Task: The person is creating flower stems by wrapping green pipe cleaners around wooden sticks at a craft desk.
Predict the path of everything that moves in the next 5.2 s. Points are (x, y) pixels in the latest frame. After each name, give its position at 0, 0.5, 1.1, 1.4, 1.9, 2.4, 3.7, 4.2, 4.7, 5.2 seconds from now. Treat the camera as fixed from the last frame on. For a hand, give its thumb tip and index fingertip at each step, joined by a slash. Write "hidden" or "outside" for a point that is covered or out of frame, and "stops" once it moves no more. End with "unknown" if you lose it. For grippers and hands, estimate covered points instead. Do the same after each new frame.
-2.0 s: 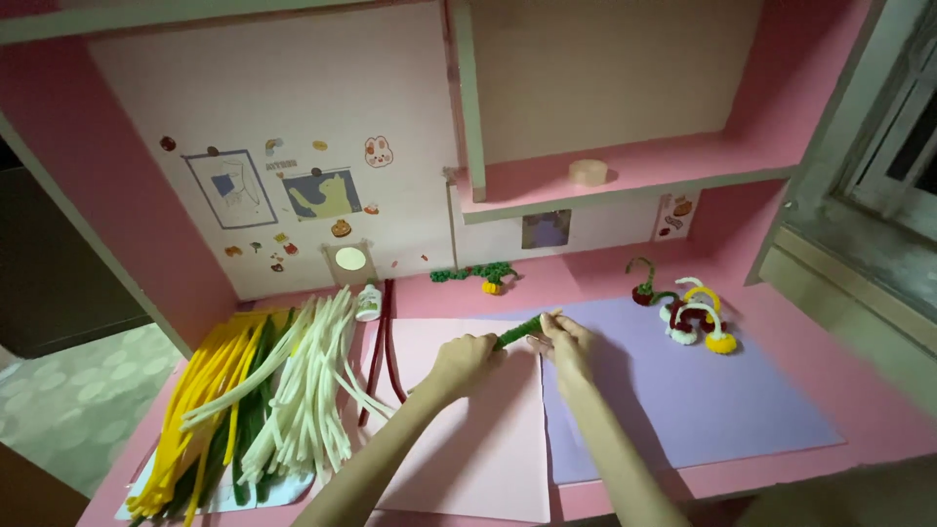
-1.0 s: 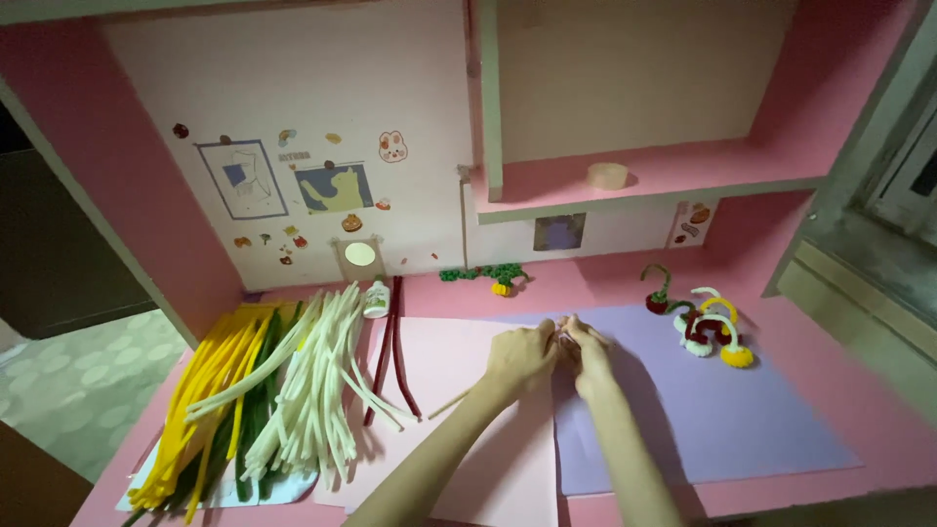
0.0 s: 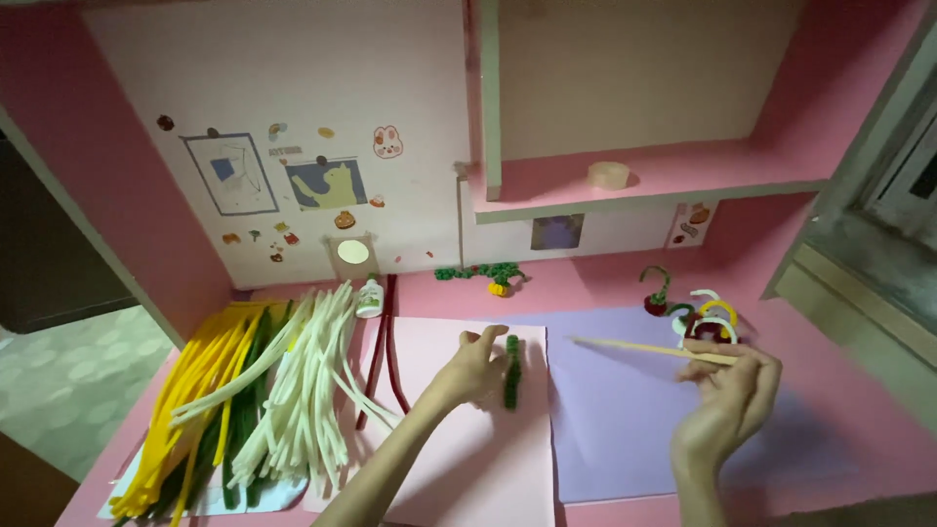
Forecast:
coiled green pipe cleaner: (512, 372) (512, 372) (512, 372) (512, 372) (512, 372) (512, 372) (496, 371) (487, 363) (508, 351) (494, 352)
wooden stick: (654, 348) (519, 354) (427, 388) (408, 393) (531, 357) (645, 357) (663, 382) stops
left hand: (501, 361)/(504, 332) (534, 375)/(538, 389) (426, 382)/(387, 363) (431, 377)/(411, 345) (536, 365)/(527, 345) (603, 399)/(612, 384) (418, 353)/(415, 331) (470, 379)/(470, 377) (477, 369)/(485, 352) (473, 367)/(481, 351)
right hand: (747, 359)/(725, 360) (543, 467)/(522, 451) (541, 384)/(538, 395) (519, 342)/(528, 348) (530, 344)/(517, 356) (635, 367)/(648, 349) (522, 347)/(525, 341) (494, 379)/(491, 364) (488, 377)/(513, 361) (509, 357)/(509, 368)

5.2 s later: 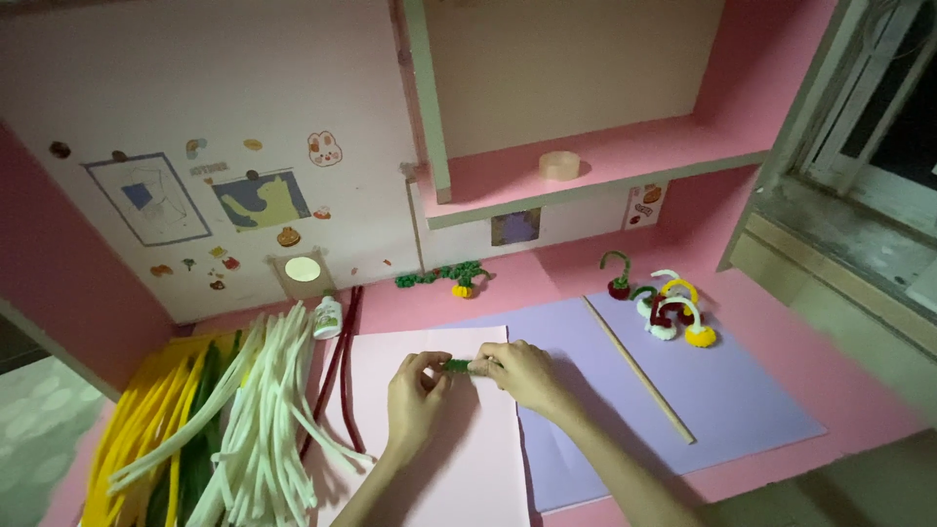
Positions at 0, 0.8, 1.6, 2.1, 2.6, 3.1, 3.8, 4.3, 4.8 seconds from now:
coiled green pipe cleaner: (463, 366) (478, 365) (470, 366) (481, 363) (491, 372) stops
yellow flower with white stem: (698, 329) (698, 329) (698, 329) (698, 329) (687, 334) (703, 334) (715, 344) (714, 347) (710, 334)
left hand: (445, 379)/(451, 361) (450, 374)/(456, 362) (451, 373)/(459, 362) (451, 371)/(455, 363) (451, 381)/(469, 379) (453, 381)/(471, 375) (451, 375)/(460, 367) stops
right hand: (480, 364)/(482, 374) (468, 376)/(476, 378) (475, 360)/(481, 375) (460, 367)/(482, 374) (681, 292)/(676, 284) (712, 307)/(706, 315) (712, 289)/(707, 311) (702, 305)/(709, 320) (703, 284)/(706, 307)

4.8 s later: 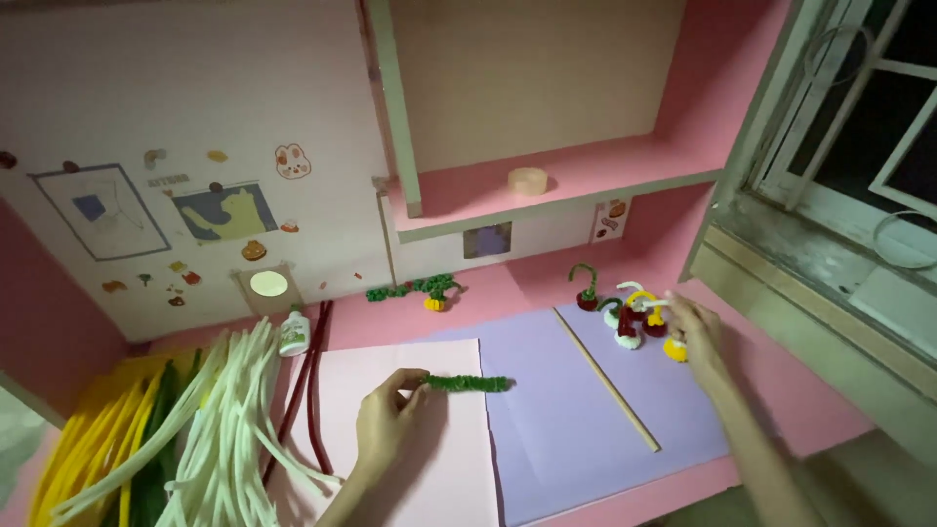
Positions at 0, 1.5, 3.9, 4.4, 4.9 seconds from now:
coiled green pipe cleaner: (467, 384) (469, 382) (443, 372) (445, 373) (420, 375)
left hand: (422, 389)/(432, 380) (425, 388)/(430, 380) (406, 377)/(408, 367) stops
right hand: (667, 296)/(671, 318) (646, 295)/(640, 311) unknown

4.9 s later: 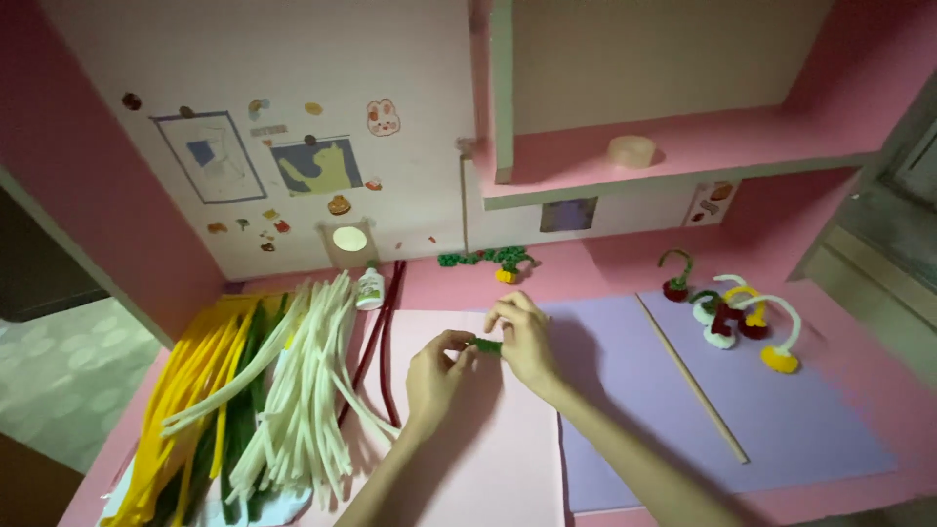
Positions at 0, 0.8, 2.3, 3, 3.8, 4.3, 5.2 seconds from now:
coiled green pipe cleaner: (492, 347) (476, 330) (558, 314) (553, 311) (546, 315) stops
yellow pipe cleaner: hidden hidden (539, 404) (547, 420) (541, 431) (544, 431) (523, 430)
left hand: (474, 351)/(475, 341) (228, 315)/(214, 307) (535, 415)/(529, 431) (545, 404)/(535, 433) (541, 385)/(530, 409) (539, 399)/(553, 419) (532, 392)/(551, 408)
right hand: (507, 327)/(488, 330) (479, 339)/(468, 328) (567, 282)/(553, 303) (570, 275)/(543, 302) (569, 286)/(542, 316) (573, 276)/(548, 308) (561, 274)/(538, 308)

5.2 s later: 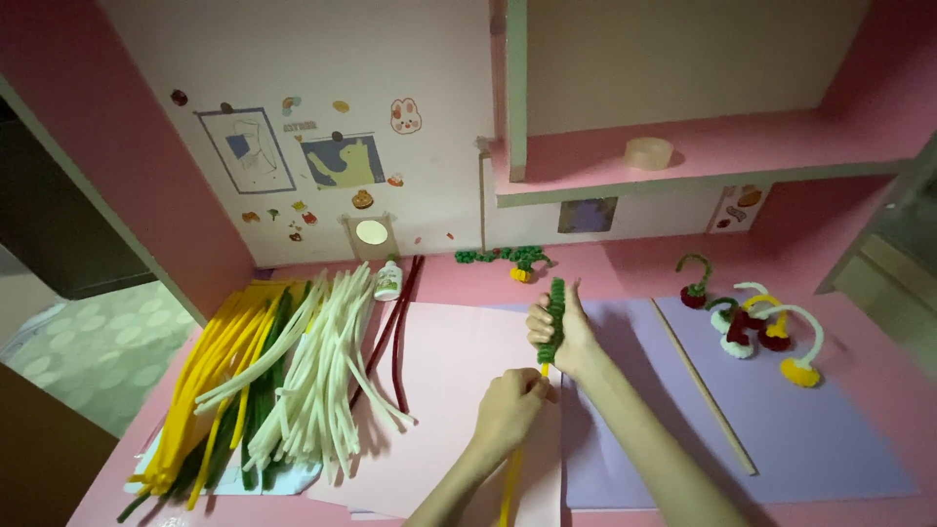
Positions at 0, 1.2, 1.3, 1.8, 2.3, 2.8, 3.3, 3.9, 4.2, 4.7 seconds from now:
yellow pipe cleaner: (526, 425) (539, 430) (553, 430) (562, 431) (561, 433) (540, 428) (550, 426) (543, 385) (544, 404) (539, 406)
left hand: (536, 389)/(555, 405) (540, 368)/(548, 385) (543, 369)/(547, 388) (549, 372)/(550, 387) (555, 383)/(548, 414) (550, 377)/(536, 403) (540, 407)/(540, 428) (541, 393)/(556, 420) (546, 386)/(561, 412) (542, 386)/(553, 414)

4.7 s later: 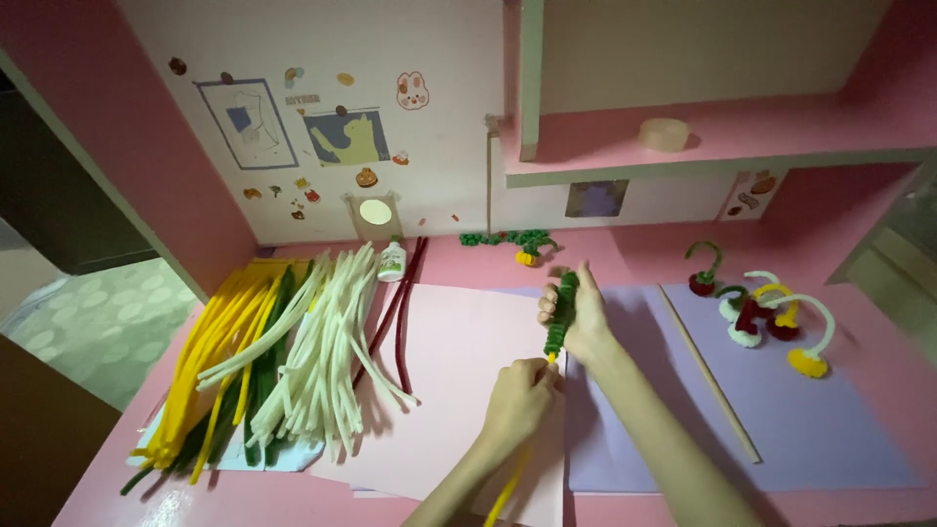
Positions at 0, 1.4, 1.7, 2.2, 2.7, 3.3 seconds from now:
yellow pipe cleaner: (543, 388) (547, 374) (548, 362) (553, 346) (552, 343) (540, 336)
left hand: (547, 368)/(557, 397) (547, 371)/(561, 400) (537, 371)/(557, 391) (551, 348)/(561, 377) (535, 362)/(557, 380) (538, 340)/(548, 349)

